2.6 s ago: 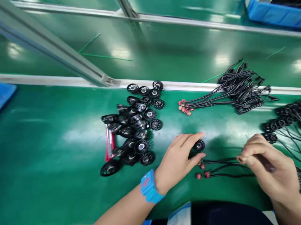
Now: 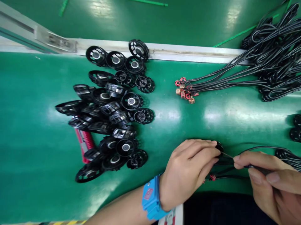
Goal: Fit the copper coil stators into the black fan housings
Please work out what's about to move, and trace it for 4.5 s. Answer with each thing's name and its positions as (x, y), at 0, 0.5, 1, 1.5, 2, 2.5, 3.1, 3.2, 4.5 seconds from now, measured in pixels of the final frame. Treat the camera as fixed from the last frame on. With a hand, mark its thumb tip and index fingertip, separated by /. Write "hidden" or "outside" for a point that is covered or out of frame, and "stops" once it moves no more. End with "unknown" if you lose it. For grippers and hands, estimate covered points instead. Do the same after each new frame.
black fan housing: (218, 148) (217, 151) (222, 154) (227, 156) stops
thin dark-handled screwdriver: (252, 167) (253, 168) (289, 182) outside (291, 162) (265, 201) (275, 214) (275, 215) (273, 206)
copper coil stator with black cable: (207, 169) (207, 169) (207, 169) (209, 157) (229, 187) (234, 195) (232, 190) (232, 190) (234, 190)
left hand: (216, 159)/(220, 157) (216, 158)/(217, 152) (214, 155)/(213, 144) (211, 161)/(212, 153) (237, 201)/(221, 177) (242, 213)/(222, 184) (239, 206)/(223, 178) (239, 205)/(224, 176) (238, 199)/(227, 178)
right hand: (248, 171)/(239, 165) (243, 173)/(242, 182) unknown

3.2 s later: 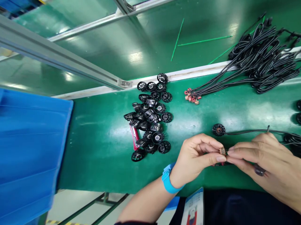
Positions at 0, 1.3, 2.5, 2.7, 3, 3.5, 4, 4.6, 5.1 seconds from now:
thin dark-handled screwdriver: (260, 169) (258, 163) (253, 154) (253, 154) (254, 158) (257, 159) (252, 156) (254, 156) (253, 155)
left hand: (230, 163)/(222, 149) (228, 157)/(223, 149) (232, 159)/(226, 153) (233, 160)/(226, 152) (229, 157)/(223, 150) (229, 156)/(222, 149) (226, 153)/(222, 148) (224, 151)/(221, 146) (225, 150)/(220, 145)
right hand: (232, 154)/(230, 155) (228, 154)/(227, 151) (230, 154)/(228, 148) (229, 153)/(227, 148) (230, 152)/(226, 147) (229, 153)/(226, 153) (229, 151)/(227, 152) (230, 154)/(226, 149) (232, 150)/(231, 151)

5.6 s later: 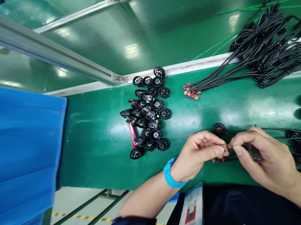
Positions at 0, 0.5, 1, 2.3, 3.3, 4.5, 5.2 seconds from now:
thin dark-handled screwdriver: (256, 154) (249, 160) (252, 153) (260, 154) (253, 164) outside outside
copper coil stator with black cable: (225, 148) (224, 145) (224, 146) (228, 150) (227, 150) (281, 139) outside
left hand: (228, 150)/(223, 145) (226, 146)/(222, 143) (226, 148)/(221, 144) (231, 156)/(232, 147) (235, 161)/(228, 148) (219, 146)/(217, 137) (168, 118)/(167, 107)
right hand: (234, 147)/(233, 148) (232, 146)/(229, 149) (230, 150)/(229, 143) (232, 149)/(230, 150) (237, 149)/(232, 152) (280, 137)/(274, 138) outside

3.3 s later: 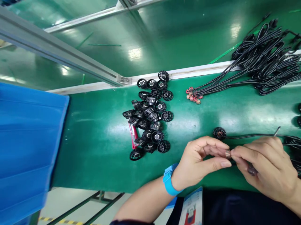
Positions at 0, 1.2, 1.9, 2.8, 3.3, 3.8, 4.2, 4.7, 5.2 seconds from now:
thin dark-handled screwdriver: (253, 168) outside outside (269, 123) (268, 127) (269, 129) (260, 127) (269, 134) (282, 145)
copper coil stator with black cable: (228, 154) (279, 144) outside (221, 134) (218, 142) (217, 142) (218, 141) stops
black fan housing: (167, 116) (167, 116) (167, 110) (197, 137) (210, 140) (213, 142) (210, 141) (208, 139) (217, 140)
left hand: (236, 165)/(229, 152) (220, 150)/(218, 140) (170, 121)/(169, 109) (203, 145)/(199, 135) (214, 150)/(217, 135) (222, 150)/(219, 135) (213, 144)/(217, 135) (211, 145)/(216, 137) (222, 146)/(221, 142)
right hand: (238, 153)/(233, 156) (278, 142)/(273, 144) outside (228, 138)/(222, 136) (226, 145)/(220, 141) (228, 149)/(220, 141) (223, 145)/(219, 145) unknown

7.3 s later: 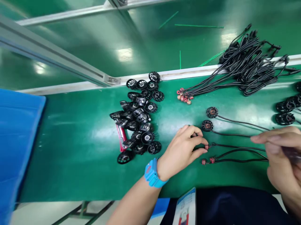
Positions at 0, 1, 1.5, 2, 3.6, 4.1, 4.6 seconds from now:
thin dark-handled screwdriver: (289, 153) (256, 151) (260, 146) (264, 142) hidden hidden (246, 149)
red copper coil stator with black cable: (206, 148) (231, 147) (291, 116) (246, 145) hidden hidden (214, 141)
black fan housing: (151, 108) (151, 108) (157, 110) (189, 130) (214, 146) (214, 144) (213, 141)
left hand: (206, 151)/(208, 147) (206, 144)/(199, 132) (172, 127)/(171, 112) (188, 141)/(184, 123) (222, 154)/(219, 142) unknown
right hand: (264, 147)/(267, 145) (235, 146)/(232, 147) (291, 115)/(280, 128) (241, 147)/(240, 144) unknown

